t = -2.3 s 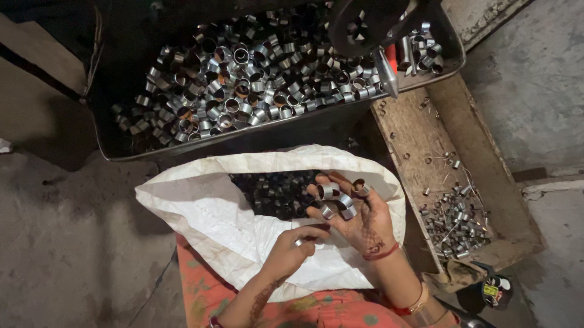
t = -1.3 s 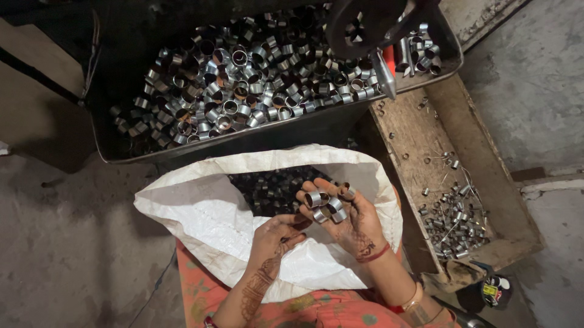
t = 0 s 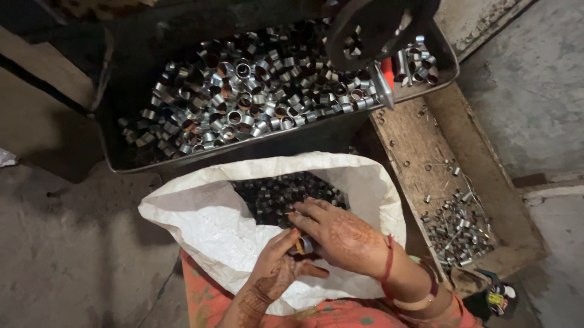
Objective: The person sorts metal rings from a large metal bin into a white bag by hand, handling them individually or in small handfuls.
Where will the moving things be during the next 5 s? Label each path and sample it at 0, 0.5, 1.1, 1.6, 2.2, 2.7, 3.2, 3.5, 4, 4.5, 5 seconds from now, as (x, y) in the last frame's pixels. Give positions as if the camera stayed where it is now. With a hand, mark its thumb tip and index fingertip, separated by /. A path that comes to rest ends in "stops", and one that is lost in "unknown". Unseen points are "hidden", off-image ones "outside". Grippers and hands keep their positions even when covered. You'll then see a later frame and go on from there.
handful of metal rings: (304, 244) (308, 246) (304, 241) (288, 236) hidden hidden hidden hidden hidden hidden hidden
handful of metal rings: hidden hidden hidden (338, 75) (286, 202) (317, 212) (331, 218) (335, 213) (329, 222) stops
left hand: (290, 229)/(312, 231) (315, 243)/(325, 239) (313, 245)/(321, 234) (288, 226)/(300, 215) (272, 213)/(293, 208) (283, 219)/(298, 212) (296, 218)/(307, 216) (282, 205)/(276, 187) (249, 113)/(204, 73) (252, 106)/(206, 73) (261, 109)/(237, 72)
right hand: (317, 244)/(293, 214) (306, 172)/(297, 146) (314, 105)/(327, 74) (325, 85)/(332, 64) (294, 208)/(286, 183) (329, 209)/(312, 194) (342, 213)/(318, 203) (352, 209)/(323, 196) (335, 216)/(319, 209) stops

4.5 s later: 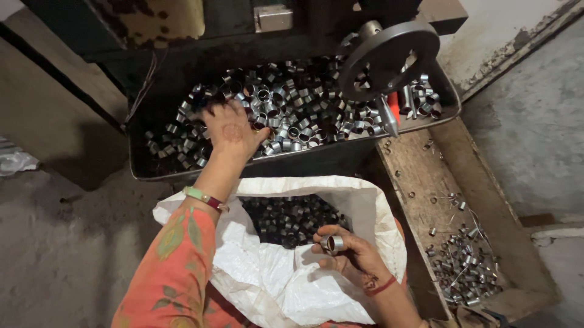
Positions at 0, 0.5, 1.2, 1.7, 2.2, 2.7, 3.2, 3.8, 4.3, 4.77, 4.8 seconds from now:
handful of metal rings: (332, 243) (330, 243) (327, 239) (333, 218) (338, 221) (297, 250) (290, 242) (279, 224) (266, 213) hidden hidden
handful of metal rings: hidden (243, 106) (234, 107) (296, 224) hidden hidden hidden hidden hidden hidden hidden
handful of metal rings: hidden hidden hidden hidden hidden hidden hidden (277, 100) (290, 116) (275, 207) (278, 208)
left hand: (268, 131)/(230, 100) (276, 134)/(257, 101) (243, 105)/(242, 99) (281, 226)/(287, 210) (280, 226)/(288, 209) (297, 228)/(306, 230) (285, 221)/(292, 219) (276, 228)/(279, 206) (261, 218)/(267, 192) (261, 207)/(274, 204) (264, 212)/(274, 207)
right hand: (340, 235)/(323, 230) (338, 236)/(321, 230) (333, 231)/(318, 227) (343, 213)/(324, 203) (344, 221)/(332, 207) (301, 247)/(295, 207) (281, 160)/(276, 134) (268, 124)/(265, 99) (296, 110)/(295, 99) (277, 216)/(281, 196) (280, 216)/(284, 198)

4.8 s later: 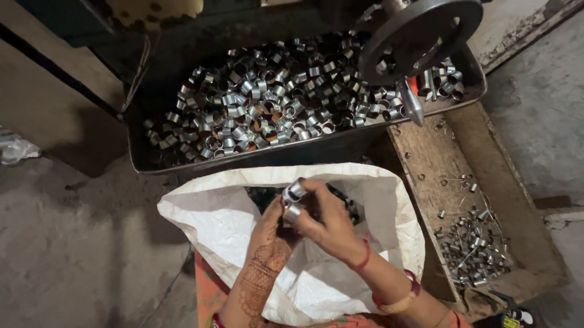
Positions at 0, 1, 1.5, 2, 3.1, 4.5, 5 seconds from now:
handful of metal rings: (293, 201) (339, 223) (361, 214) (358, 217) (327, 246) hidden hidden
handful of metal rings: hidden hidden hidden hidden hidden (312, 191) (361, 217)
left hand: (276, 203)/(287, 197) (296, 216)/(310, 213) (303, 214)/(312, 199) (305, 224)/(309, 208) (321, 235)/(330, 219) (281, 203)/(310, 200) (325, 234)/(322, 208)
right hand: (295, 210)/(299, 190) (352, 228)/(337, 219) (370, 214)/(355, 212) (368, 221)/(352, 214) (336, 248)/(327, 232) (307, 186)/(301, 172) (363, 205)/(349, 193)

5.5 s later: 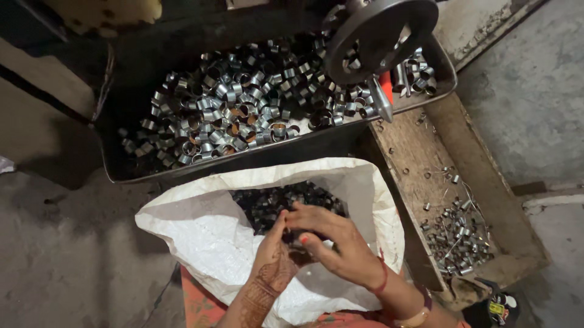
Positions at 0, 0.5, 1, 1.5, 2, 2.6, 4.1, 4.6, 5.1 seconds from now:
handful of metal rings: (299, 239) (297, 249) (264, 172) (265, 176) hidden hidden hidden hidden hidden
handful of metal rings: hidden hidden (318, 90) (288, 114) (283, 220) (342, 229) (351, 237) stops
left hand: (278, 216)/(301, 215) (291, 222)/(303, 218) (260, 160)/(263, 147) (250, 152)/(265, 141) (269, 198)/(288, 191) (271, 225)/(282, 213) (295, 246)/(299, 199) (301, 238)/(297, 194) (284, 234)/(290, 189)
right hand: (304, 235)/(293, 219) (288, 115)/(310, 99) (308, 88)/(318, 78) (293, 94)/(285, 90) (297, 226)/(285, 201) (352, 219)/(325, 217) (357, 223)/(332, 220) stops

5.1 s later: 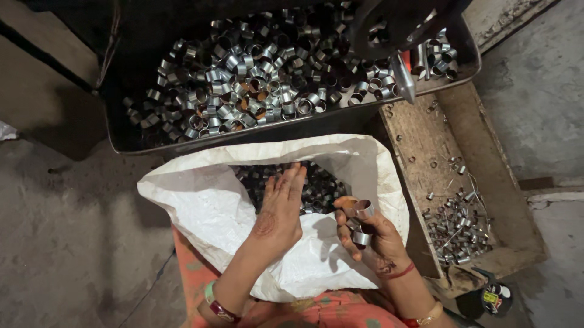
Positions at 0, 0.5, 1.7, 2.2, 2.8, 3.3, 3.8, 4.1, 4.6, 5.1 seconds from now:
handful of metal rings: (360, 222) (366, 228) (362, 239) (383, 220) (314, 199) hidden hidden hidden hidden hidden
handful of metal rings: hidden hidden hidden hidden hidden hidden hidden hidden (318, 74) (324, 103)
left hand: (289, 214)/(299, 169) (307, 231)/(315, 178) (298, 189)/(301, 167) (328, 192)/(331, 173) (273, 210)/(286, 199) (258, 192)/(271, 173) (203, 204)/(235, 190) (79, 230)/(100, 212) (151, 242)/(160, 246) (171, 226)/(178, 230)
right hand: (365, 208)/(338, 203) (371, 216)/(344, 204) (366, 228)/(342, 208) (398, 219)/(370, 189) (326, 190)/(318, 176) (307, 194)/(298, 170) (278, 121)/(303, 71) (275, 121)/(298, 89) (294, 97)/(310, 84) (345, 85)/(323, 82)

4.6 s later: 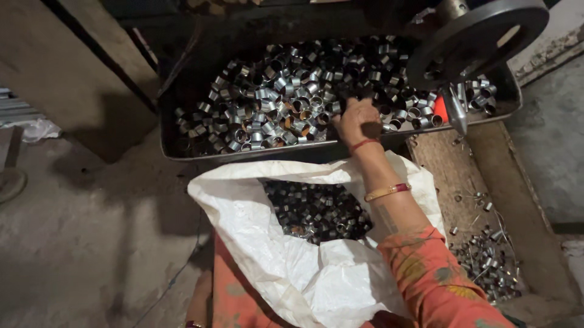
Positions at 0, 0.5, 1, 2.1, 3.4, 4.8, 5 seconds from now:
handful of metal rings: (359, 100) (375, 129) (342, 230) (352, 230) (368, 221) (331, 249) (328, 249)
left hand: (178, 249)/(184, 254) (199, 234)/(204, 239) (223, 229)/(227, 233) (200, 228)/(202, 230) (328, 249)/(327, 231) (333, 232)/(345, 230) (325, 234)/(347, 235)
right hand: (333, 120)/(350, 109) (397, 114)/(376, 109) (360, 201)/(327, 201) (372, 204)/(335, 209) (386, 210)/(365, 206) (357, 189)/(356, 162) (313, 128)/(327, 88)

